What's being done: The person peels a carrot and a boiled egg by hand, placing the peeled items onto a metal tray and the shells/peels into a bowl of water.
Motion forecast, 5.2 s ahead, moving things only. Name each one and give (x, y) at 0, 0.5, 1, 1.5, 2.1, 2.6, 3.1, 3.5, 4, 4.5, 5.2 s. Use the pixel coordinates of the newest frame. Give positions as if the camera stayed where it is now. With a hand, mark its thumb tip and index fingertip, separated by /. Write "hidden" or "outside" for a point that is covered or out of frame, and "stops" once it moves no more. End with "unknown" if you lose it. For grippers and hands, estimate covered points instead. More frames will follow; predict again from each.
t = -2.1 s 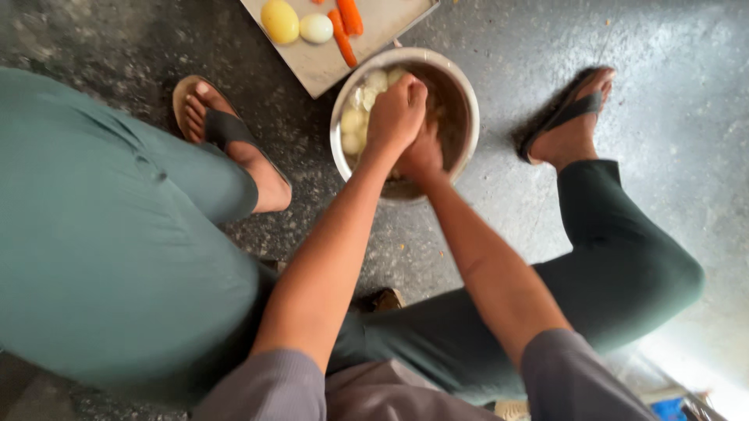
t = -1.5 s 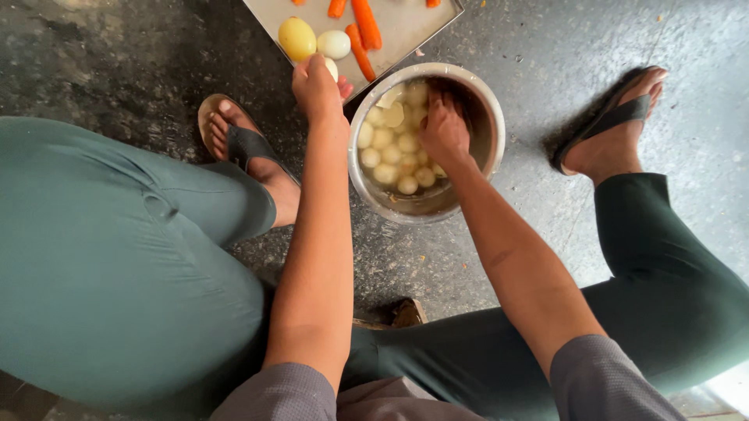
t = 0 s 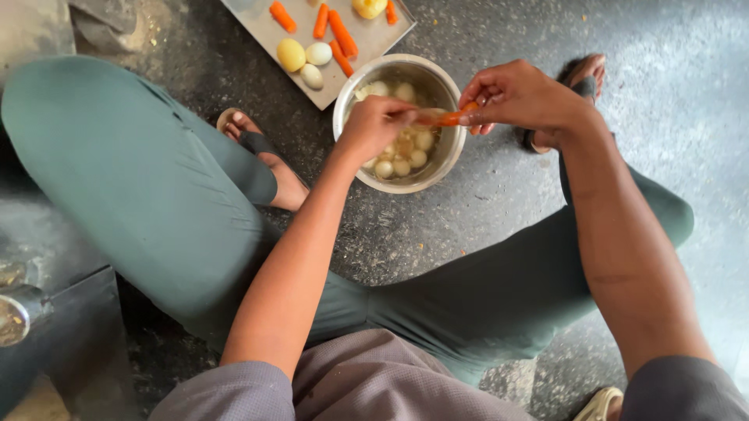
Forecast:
long orange carrot: (445, 118) (437, 115) (426, 93) (403, 78) (396, 67) (400, 63) (400, 55) (404, 62) (428, 78) (429, 78) (425, 72)
left hand: (416, 120)/(416, 112) (436, 140)/(427, 110) (434, 86)/(430, 92) (406, 79)/(407, 68) (405, 70)/(399, 58) (411, 64)/(407, 55) (402, 42)/(408, 53) (410, 50)/(415, 68) (432, 90)/(433, 84) (431, 88)/(438, 72) (430, 77)/(431, 68)
right hand: (467, 119)/(462, 108) (463, 135)/(458, 118) (452, 129)/(452, 121) (436, 108)/(423, 91) (426, 103)/(429, 90) (434, 88)/(438, 83) (436, 106)/(426, 102) (441, 96)/(434, 84) (459, 63)/(451, 51) (471, 65)/(466, 67) (467, 66)/(462, 58)

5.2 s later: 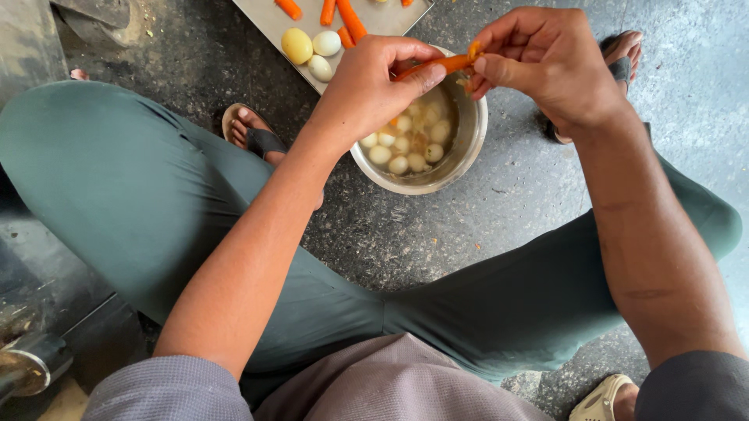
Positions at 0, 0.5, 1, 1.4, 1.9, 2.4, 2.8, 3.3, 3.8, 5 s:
long orange carrot: (435, 67) (437, 73) (446, 70) (439, 59) (450, 65) (443, 82) (433, 45) (440, 66) (442, 41) (451, 64)
left hand: (442, 73)/(442, 61) (438, 77)/(443, 66) (438, 73)/(452, 55) (429, 55)/(448, 49) (438, 70)/(440, 63) (440, 89)/(445, 83) (411, 38)/(418, 28) (427, 67)/(433, 48) (420, 50)/(429, 23) (436, 66)/(441, 53)
right hand: (483, 60)/(477, 50) (477, 66)/(479, 63) (492, 55)/(485, 52) (496, 57)/(487, 52) (482, 71)/(486, 34) (455, 95)/(453, 80) (488, 58)/(486, 29) (468, 73)/(469, 60) (502, 44)/(494, 22) (484, 57)/(488, 51)

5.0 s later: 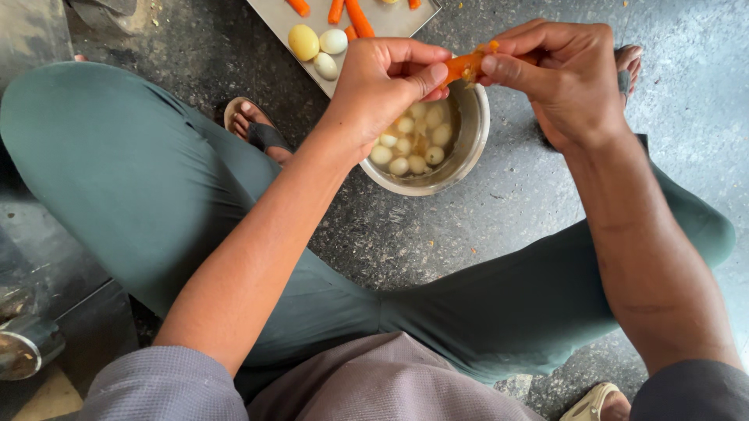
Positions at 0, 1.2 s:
left hand: (443, 67)/(449, 55) (445, 56)/(446, 40)

